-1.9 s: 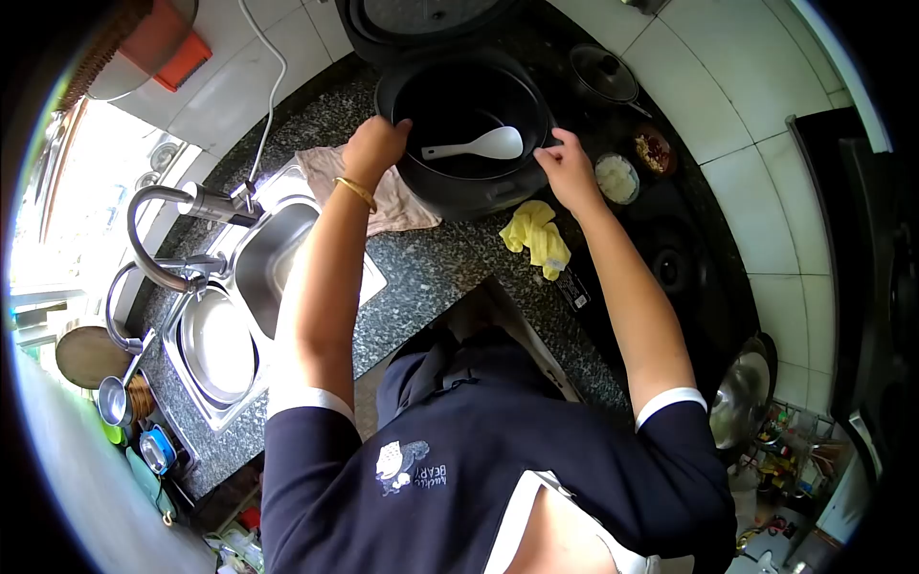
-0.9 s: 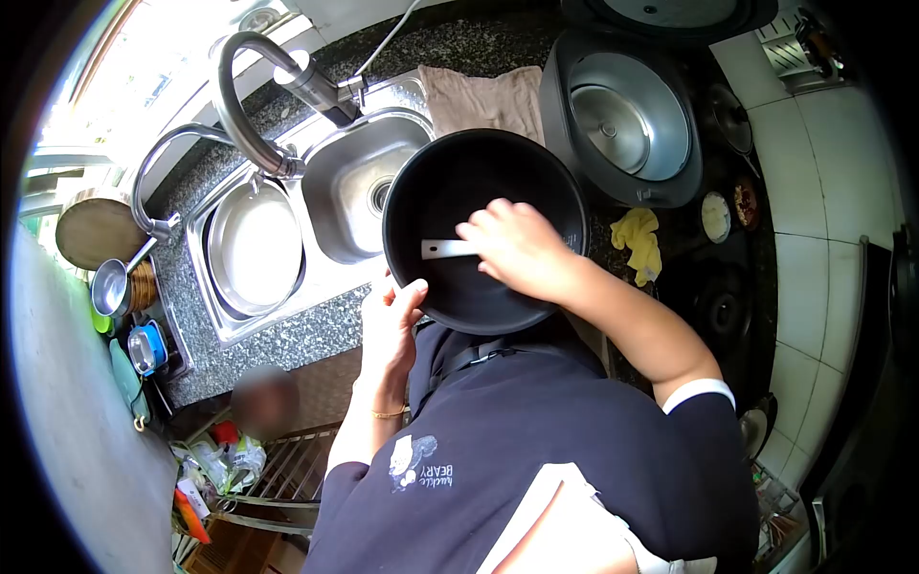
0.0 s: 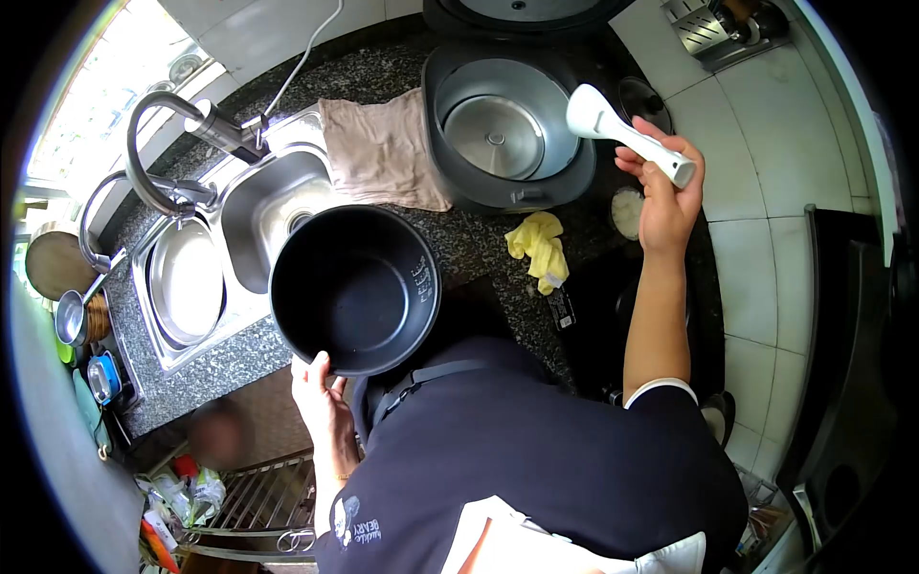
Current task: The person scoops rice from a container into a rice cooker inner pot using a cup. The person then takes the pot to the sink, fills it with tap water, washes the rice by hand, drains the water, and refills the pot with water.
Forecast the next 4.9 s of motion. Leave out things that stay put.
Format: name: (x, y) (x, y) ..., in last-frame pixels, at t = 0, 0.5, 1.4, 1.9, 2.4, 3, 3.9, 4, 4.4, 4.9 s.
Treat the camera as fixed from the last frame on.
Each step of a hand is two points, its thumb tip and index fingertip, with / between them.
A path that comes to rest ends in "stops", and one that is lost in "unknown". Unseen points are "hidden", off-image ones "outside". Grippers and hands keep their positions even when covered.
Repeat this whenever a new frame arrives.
black rice cooker inner pot: (355, 290) (350, 323) (266, 518) (260, 458) (279, 410) (280, 403) (282, 411) (281, 410) stops
white plastic rice paddle: (620, 131) (546, 248) hidden hidden hidden hidden hidden hidden hidden hidden
white round bucket lid: hidden hidden (243, 342) (243, 342) (244, 335) (225, 349) (226, 290) stops
left hand: (325, 356)/(312, 336) (326, 391)/(326, 385) (293, 544)/(297, 542) (283, 481)/(279, 480) (294, 433)/(289, 431) (296, 423)/(292, 421) (297, 431)/(292, 429) (296, 430)/(292, 428) stops
right hand: (649, 162)/(665, 140) (545, 291)/(534, 283) (283, 430)/(274, 432) (264, 372)/(265, 364) (270, 335)/(266, 331) (227, 347)/(221, 344) (229, 289)/(230, 278) (230, 293)/(228, 282) (231, 294)/(227, 286) (256, 314)/(253, 308)

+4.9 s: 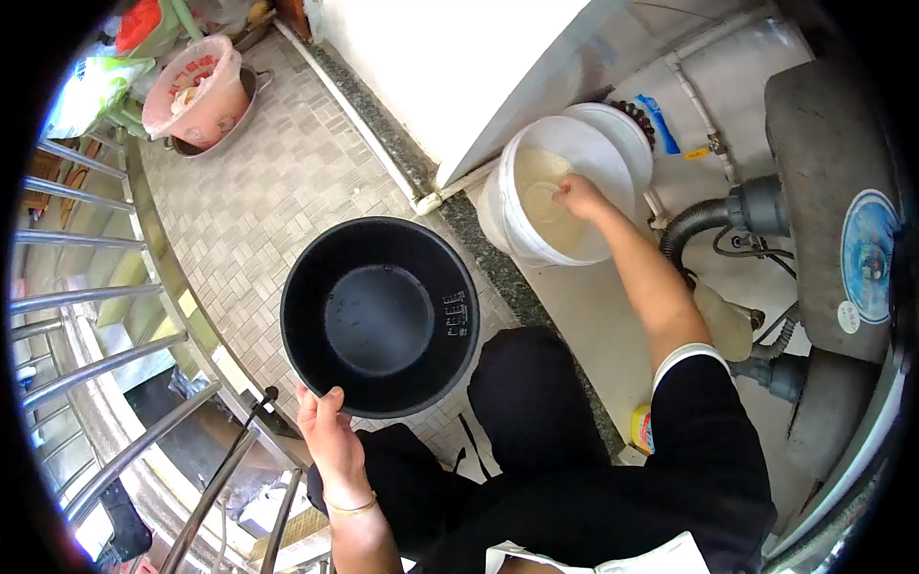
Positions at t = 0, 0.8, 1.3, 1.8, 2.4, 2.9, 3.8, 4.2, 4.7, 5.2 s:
black rice cooker inner pot: (379, 317) (384, 317) (396, 292) (427, 278) (413, 289) (422, 296) (416, 296) (414, 299) (412, 296) (417, 289)
clear plastic measuring cup: (543, 201) (537, 188) (550, 183) (539, 195) (471, 255) (558, 192) (570, 190) (570, 177) (493, 212) (475, 236)
left hand: (337, 393)/(336, 378) (341, 392)/(341, 378) (345, 369)/(348, 360) (380, 347)/(386, 348) (373, 365)/(374, 355) (375, 372)/(377, 374) (371, 374)/(371, 364) (368, 373)/(369, 364) (367, 373)/(368, 365) (369, 365)/(371, 355)
right hand: (556, 194)/(563, 184) (538, 191)/(545, 173) (570, 182)/(559, 184) (573, 203)/(571, 165) (488, 293)/(491, 272) (562, 207)/(562, 179) (580, 200)/(593, 181) (587, 195)/(583, 178) (502, 270)/(529, 209) (495, 284)/(506, 238)

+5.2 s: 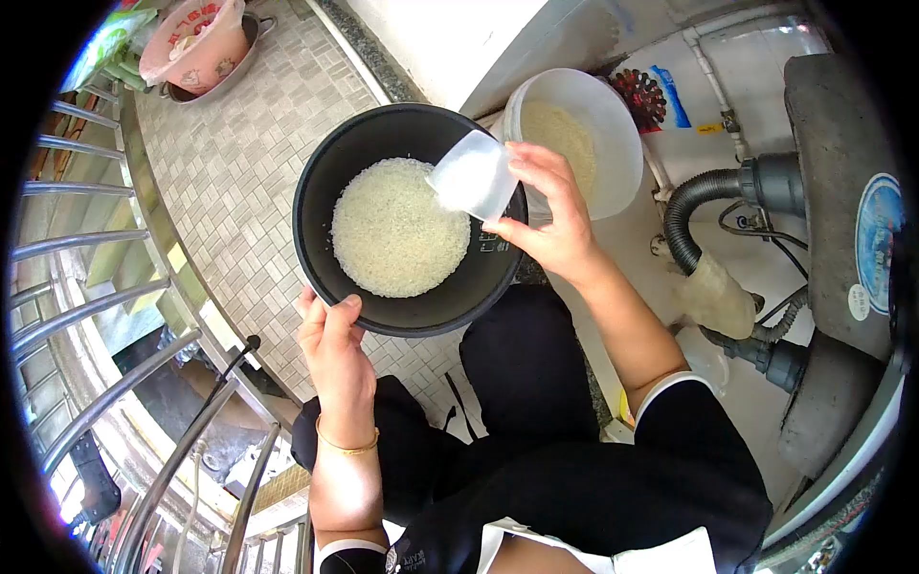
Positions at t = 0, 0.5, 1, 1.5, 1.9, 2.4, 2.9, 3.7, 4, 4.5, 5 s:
black rice cooker inner pot: (409, 220) (429, 223) (414, 245) (353, 278) (336, 299) (371, 263) (357, 269) (355, 256) (355, 351) hidden hidden
white round bucket lid: hidden hidden hidden hidden hidden (634, 144) (560, 134) (560, 139) (599, 119) hidden hidden
clear plastic measuring cup: (475, 175) (535, 149) (552, 175) (552, 175) (552, 175) (552, 175) hidden hidden hidden hidden hidden
left hand: (351, 300)/(355, 290) (365, 303)/(361, 281) (350, 343)/(340, 306) (313, 375)/(303, 346) (310, 392)/(298, 365) (325, 357)/(316, 328) (312, 363)/(297, 328) (314, 355)/(311, 339) (301, 505)/(294, 471) unknown
right hand: (495, 219)/(511, 163) (616, 140)/(599, 132) (639, 128)/(642, 131) (611, 190)/(605, 191) (606, 168)/(603, 170) (628, 181)/(642, 165) (565, 172)/(570, 170) (616, 88)/(615, 109) (565, 243)/(523, 256) unknown

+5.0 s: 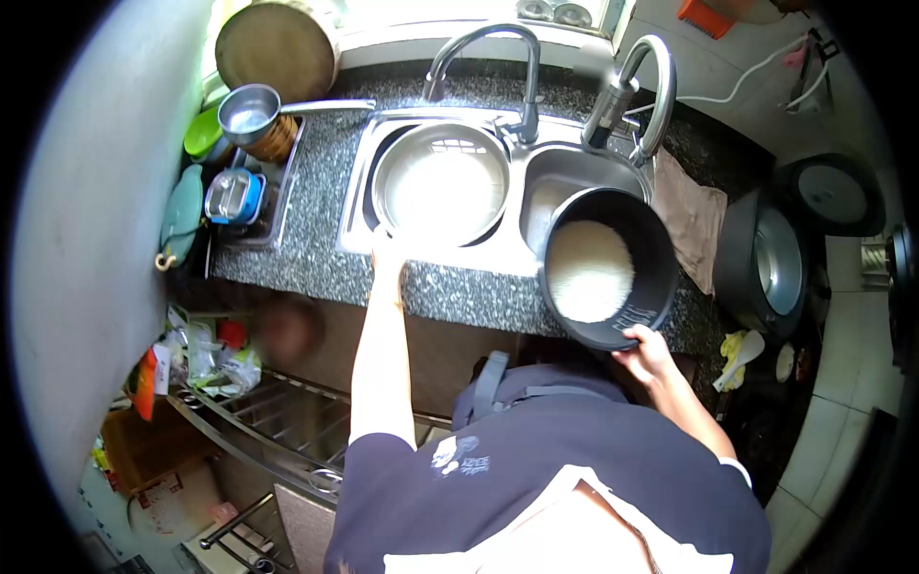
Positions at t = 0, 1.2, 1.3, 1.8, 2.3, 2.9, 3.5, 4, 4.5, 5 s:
black rice cooker inner pot: (609, 268) (630, 255) (629, 255) (635, 258) (623, 256) (617, 262) (591, 247) (547, 250) (552, 233) (562, 216)
round stainless steel basin: (439, 185) (411, 176) (408, 175) (419, 193) (396, 167) (382, 137) (442, 179) stops
chrome gooseneck faucet: (495, 29) (495, 29) (495, 29) (495, 29) (495, 29) (495, 29) (495, 29) (559, 47) stops
left hand: (398, 228)/(390, 230) (356, 198)/(361, 193) (355, 192)/(359, 186) (357, 223)/(359, 220) (344, 187)/(342, 172) (341, 149)/(346, 168) (390, 146)/(368, 135) (539, 117)/(544, 124) (482, 206)/(481, 207) (518, 248)/(522, 255)
right hand: (627, 329)/(619, 326) (627, 316)/(623, 313) (625, 316)/(621, 313) (630, 320)/(628, 316) (621, 318)/(618, 316) (617, 321)/(613, 319) (599, 306)/(595, 305) (565, 306)/(562, 300) (567, 289)/(564, 283) (583, 257)/(601, 217)

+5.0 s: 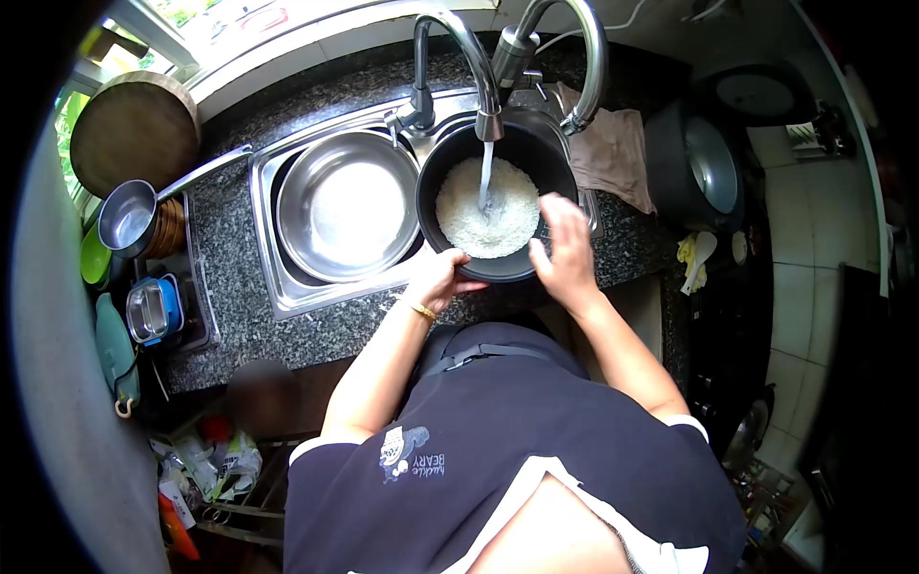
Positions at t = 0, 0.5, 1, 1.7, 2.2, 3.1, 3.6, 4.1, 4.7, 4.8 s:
black rice cooker inner pot: (497, 202) (500, 199) (492, 201) (492, 206) (494, 212) (482, 217) (483, 218) (486, 232) (486, 234) (488, 241)
left hand: (465, 252)/(471, 257) (467, 255)/(475, 254) (466, 251)/(457, 239) (469, 256)/(470, 256) (467, 261)/(470, 261) (457, 263)/(459, 263) (457, 263)/(457, 258) (402, 195)/(392, 196) (421, 219)/(425, 199) (423, 232)/(427, 210)
right hand: (537, 242)/(546, 200) (481, 259)/(474, 250) (494, 206)/(492, 193) (481, 207)/(480, 182) (487, 261)/(471, 248) (510, 245)/(500, 233) (492, 252)/(482, 245) (472, 285)/(458, 271) (475, 270)/(471, 264) (483, 269)/(478, 264)

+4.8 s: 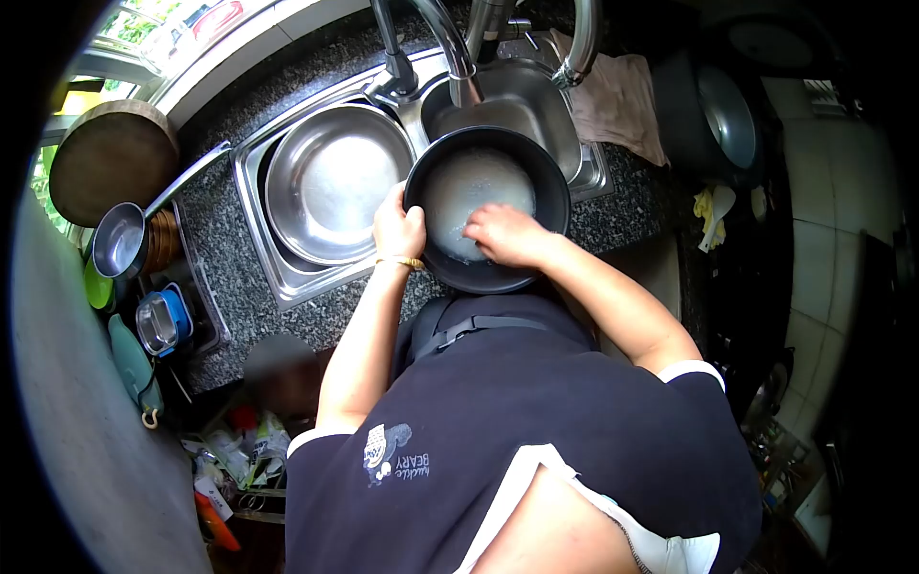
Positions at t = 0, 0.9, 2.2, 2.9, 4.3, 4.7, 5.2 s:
black rice cooker inner pot: (485, 210) (500, 257) stops
left hand: (414, 208)/(415, 183) (467, 233)/(460, 218) (492, 229)/(492, 215) (498, 229)/(487, 216) (500, 223)/(497, 212) (509, 234)/(505, 209) (485, 243)/(482, 233)
right hand: (483, 240)/(477, 235) (480, 229)/(471, 222) (505, 228)/(483, 230) (504, 220)/(478, 223) (516, 220)/(488, 223) (520, 208)/(495, 208) (506, 252)/(499, 233)

